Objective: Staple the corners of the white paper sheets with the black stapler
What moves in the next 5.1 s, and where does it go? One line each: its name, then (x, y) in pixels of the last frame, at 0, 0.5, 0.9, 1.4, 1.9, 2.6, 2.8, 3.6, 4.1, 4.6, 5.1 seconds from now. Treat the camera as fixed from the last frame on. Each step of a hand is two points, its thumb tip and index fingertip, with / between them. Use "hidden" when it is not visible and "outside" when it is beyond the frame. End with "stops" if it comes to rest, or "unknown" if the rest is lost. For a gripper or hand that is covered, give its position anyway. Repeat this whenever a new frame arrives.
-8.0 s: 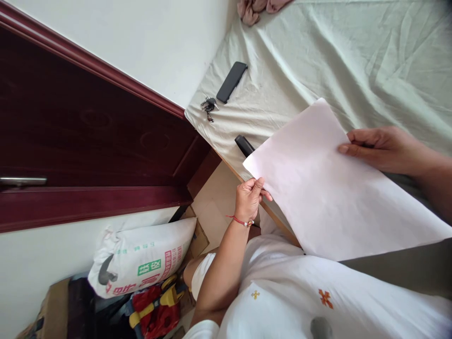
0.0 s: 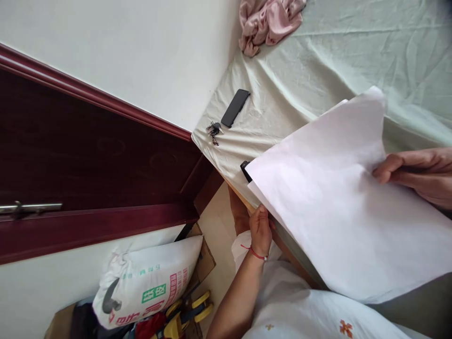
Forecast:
stack of white paper sheets: (346, 196) (343, 208) (342, 212) (337, 202) (341, 208) (342, 219) (339, 216) (336, 216) (334, 213) (332, 211) (336, 213)
left hand: (262, 208)/(272, 223) (275, 210)/(278, 217) (272, 208)/(275, 214) (266, 206)/(259, 202) (272, 206)/(271, 212) (271, 206)/(271, 212) (274, 207)/(271, 213) (266, 207)/(268, 215) (266, 208)/(269, 214) (268, 207)/(270, 209) (269, 206)/(269, 203)
right hand: (381, 178)/(378, 180) (366, 180)/(356, 178) (359, 182)/(350, 174) (366, 178)/(352, 178) (358, 182)/(355, 148) (358, 184)/(368, 186) (358, 182)/(356, 179) (358, 182)/(368, 183) (357, 182)/(373, 186) (359, 180)/(380, 186) (360, 181)/(383, 186)

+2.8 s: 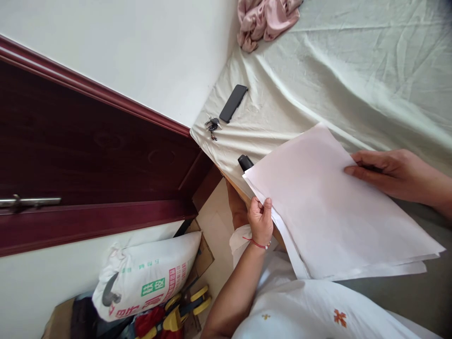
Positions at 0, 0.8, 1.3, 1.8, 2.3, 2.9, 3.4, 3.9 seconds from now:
left hand: (269, 199)/(267, 205) (261, 199)/(263, 207) (262, 199)/(265, 206) (264, 198)/(265, 201) (264, 198)/(265, 195) (263, 197)/(266, 198) (271, 198)/(273, 205) (274, 197)/(275, 196)
right hand: (348, 172)/(347, 171) (347, 173)/(358, 175) (347, 173)/(363, 177) (349, 170)/(369, 177) (349, 172)/(372, 177) (347, 174)/(338, 165) unknown

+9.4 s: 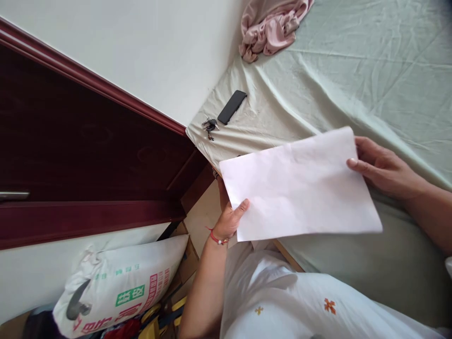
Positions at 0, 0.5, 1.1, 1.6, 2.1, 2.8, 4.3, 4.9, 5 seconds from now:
stack of white paper sheets: (298, 188) (311, 209) (332, 213) (332, 212) (329, 210) (327, 210) (323, 207) stops
left hand: (247, 199)/(251, 192) (267, 202)/(261, 205) (262, 198)/(260, 203) (262, 190)/(255, 198) (262, 188)/(256, 197) (262, 184)/(256, 193) (247, 184)/(245, 183) (247, 188)/(252, 176) (247, 190)/(253, 178)
right hand: (348, 163)/(335, 142) (343, 175)/(324, 158) (334, 175)/(335, 182) (334, 172)/(334, 178) (332, 174)/(333, 180) (333, 173)/(327, 160) (332, 175)/(324, 171) unknown

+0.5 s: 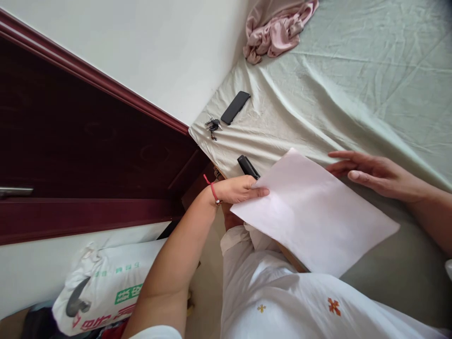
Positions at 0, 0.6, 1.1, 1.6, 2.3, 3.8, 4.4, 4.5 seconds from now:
stack of white paper sheets: (314, 209) (335, 213) (334, 212) (332, 211) (329, 211) (325, 208) stops
left hand: (270, 201)/(264, 205) (265, 198)/(262, 203) (265, 190)/(258, 197) (265, 188)/(258, 197) (265, 184)/(258, 193) (249, 184)/(248, 183) (250, 188)/(254, 176) (249, 190)/(255, 177)
right hand: (347, 176)/(327, 159) (337, 176)/(337, 183) (337, 173)/(337, 179) (336, 175)/(336, 181) (336, 174)/(329, 161) (335, 176)/(326, 172) unknown

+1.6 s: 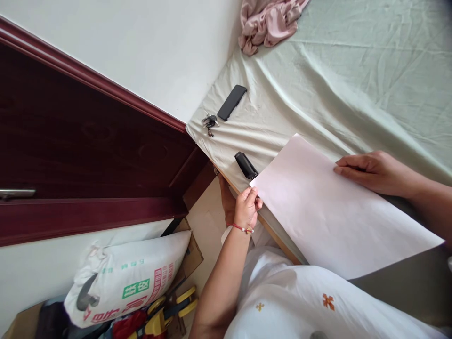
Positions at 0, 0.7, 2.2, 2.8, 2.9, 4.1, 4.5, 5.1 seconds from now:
stack of white paper sheets: (331, 207) (328, 207) (324, 204) (324, 206) (324, 206) (325, 178) (320, 202) (327, 202)
left hand: (263, 185)/(256, 194) (263, 181)/(256, 190) (247, 181)/(246, 180) (248, 185)/(252, 173) (247, 187)/(253, 174) (255, 188)/(263, 188) (269, 195)/(265, 207) unknown
right hand: (335, 170)/(335, 176) (336, 169)/(329, 155) (334, 171)/(326, 167) unknown

